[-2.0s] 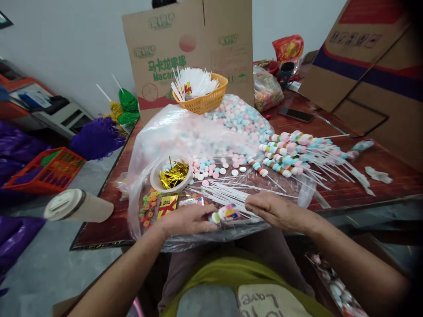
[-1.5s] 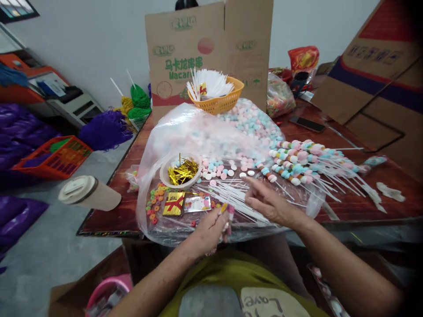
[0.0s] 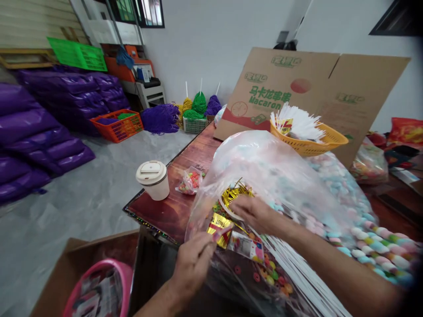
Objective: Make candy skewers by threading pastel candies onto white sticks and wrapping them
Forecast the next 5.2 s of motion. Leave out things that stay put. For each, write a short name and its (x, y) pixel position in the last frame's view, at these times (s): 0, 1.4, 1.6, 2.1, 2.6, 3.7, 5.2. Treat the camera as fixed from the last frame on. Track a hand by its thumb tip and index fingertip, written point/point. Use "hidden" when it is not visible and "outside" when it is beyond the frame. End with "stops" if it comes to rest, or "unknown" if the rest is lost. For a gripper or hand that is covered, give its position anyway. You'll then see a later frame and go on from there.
pastel candy skewer: (210, 242) outside outside outside (326, 289) hidden hidden
clear printed candy wrapper: (209, 244) outside outside outside (327, 282) hidden hidden
gold twist tie: hidden (305, 292) (309, 300) (327, 310) (327, 312) hidden hidden
clear printed candy wrapper: hidden hidden hidden hidden hidden (250, 244) (325, 280)
left hand: (215, 246)/(221, 249) (316, 304)/outside (324, 310)/outside (345, 316)/(301, 273) (323, 308)/outside (253, 251)/(251, 242) (314, 280)/(314, 284)
right hand: (232, 217)/(233, 225) (309, 297)/(313, 312) outside outside outside outside (383, 282)/(377, 290)

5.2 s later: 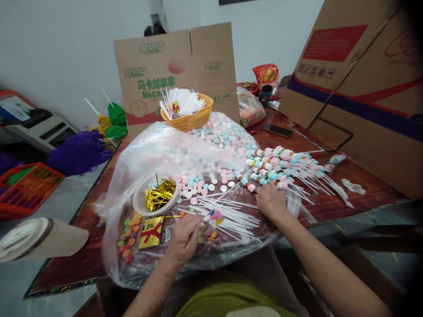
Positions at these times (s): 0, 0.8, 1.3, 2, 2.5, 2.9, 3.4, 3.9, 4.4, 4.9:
pastel candy skewer: hidden (241, 214) (241, 226) (231, 237) (244, 239) (229, 232) (231, 239) (230, 246) stops
clear printed candy wrapper: (211, 219) (208, 231) (210, 232) (218, 242) (220, 237) (222, 233) (218, 239) (216, 250) (216, 253) (212, 252)
left hand: (201, 226)/(208, 227) (196, 234)/(202, 232) (200, 233)/(200, 240) (230, 265)/(220, 245) (226, 242)/(246, 220) (220, 260)/(219, 233) (210, 239)/(206, 235) (217, 279)/(218, 257) (222, 283)/(224, 262) (242, 266)/(235, 241)
right hand: (257, 190)/(257, 197) (280, 222)/(265, 219) (281, 230)/(265, 227) (262, 232)/(257, 239) (259, 239)/(260, 246) (258, 233)/(255, 237) (259, 242)/(259, 249) (259, 237)/(253, 239) (263, 251)/(255, 247) (245, 251)/(237, 251)

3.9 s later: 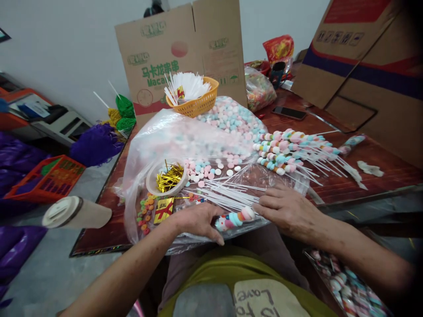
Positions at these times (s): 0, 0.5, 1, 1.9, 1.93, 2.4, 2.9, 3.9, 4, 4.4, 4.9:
pastel candy skewer: (235, 219) (236, 222) (236, 223) (225, 218) (224, 219) (228, 219) (224, 219) (228, 226) (230, 226) (228, 216) (229, 213)
clear printed candy wrapper: (222, 223) (222, 225) (219, 224) (212, 222) (211, 222) (218, 222) (210, 220) (219, 225) (225, 227) (216, 217) (215, 215)
left hand: (223, 245)/(224, 229) (227, 248)/(229, 232) (246, 237)/(241, 217) (216, 244)/(216, 227) (216, 244)/(216, 227) (215, 219)/(215, 215) (211, 245)/(211, 225) (228, 245)/(225, 231) (233, 243)/(229, 233) (220, 235)/(221, 217) (220, 230)/(214, 220)
right hand: (263, 211)/(257, 213) (265, 221)/(258, 219) (249, 225)/(243, 225) (254, 214)/(245, 213) (254, 215)/(245, 214) (253, 219)/(254, 225) (252, 217)/(247, 221) (246, 229)/(244, 229) (242, 229)/(241, 230) (255, 215)/(249, 218) (256, 211)/(253, 216)

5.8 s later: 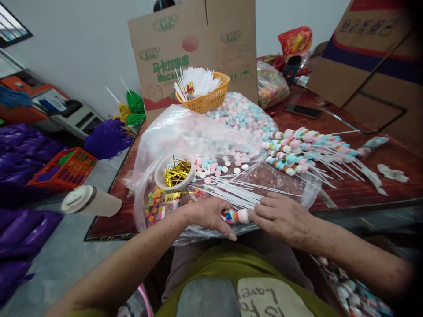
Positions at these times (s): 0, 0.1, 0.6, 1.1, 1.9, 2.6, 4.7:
pastel candy skewer: (236, 217) (236, 219) (214, 231) (224, 212) (223, 209) (218, 207) (159, 226)
clear printed candy wrapper: (229, 217) (230, 218) (211, 233) (218, 224) (228, 209) (221, 205) (159, 229)
left hand: (237, 243)/(230, 226) (240, 243)/(234, 227) (248, 239)/(249, 213) unknown
right hand: (253, 221)/(252, 222) (250, 223)/(248, 225) (248, 216)/(250, 220) (255, 204)/(260, 213) (241, 209)/(248, 217) (233, 200)/(229, 194) (178, 165)/(179, 168)

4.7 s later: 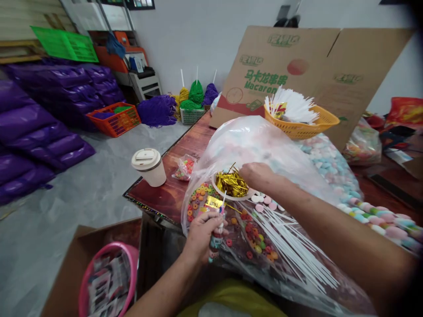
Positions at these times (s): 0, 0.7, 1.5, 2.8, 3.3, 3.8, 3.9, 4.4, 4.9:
pastel candy skewer: (217, 236) (258, 260) (269, 269) (294, 232) hidden hidden hidden hidden hidden
clear printed candy wrapper: (216, 239) (258, 264) (268, 271) (294, 230) hidden hidden hidden hidden hidden
gold twist tie: (238, 173) (283, 215) (274, 245) (294, 255) hidden hidden hidden hidden hidden
clear printed candy wrapper: hidden hidden hidden hidden hidden (226, 227) (240, 238) (299, 237) (338, 288)
left hand: (224, 219)/(221, 221) (268, 236)/(262, 231) (280, 250)/(272, 258) (305, 265)/(305, 266) (270, 257)/(259, 254) (241, 229)/(230, 216) (249, 228)/(242, 221) (244, 219)/(239, 213) (330, 286)/(318, 288)
right hand: (246, 178)/(245, 182) (291, 217)/(283, 217) (283, 254)/(281, 226) (300, 256)/(300, 277) unknown

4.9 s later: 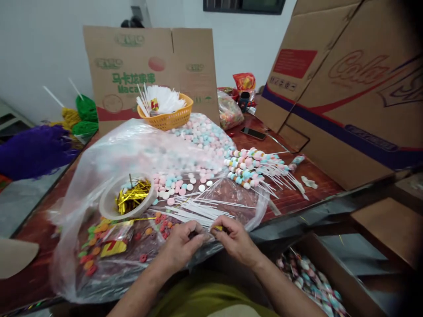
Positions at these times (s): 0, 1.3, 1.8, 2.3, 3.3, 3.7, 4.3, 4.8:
clear printed candy wrapper: (210, 232) (184, 232) (192, 235) (186, 242) (174, 241) (176, 241) (178, 247) (175, 249)
pastel candy skewer: hidden hidden (203, 231) (188, 239) (176, 243) (180, 240) (181, 246) (177, 247)
left hand: (206, 235)/(203, 242) (166, 235)/(169, 233) (193, 255)/(187, 224) (200, 253)/(194, 243) (180, 244)/(161, 242) (184, 266)/(170, 243) (188, 270)/(186, 252) (175, 261)/(184, 254)

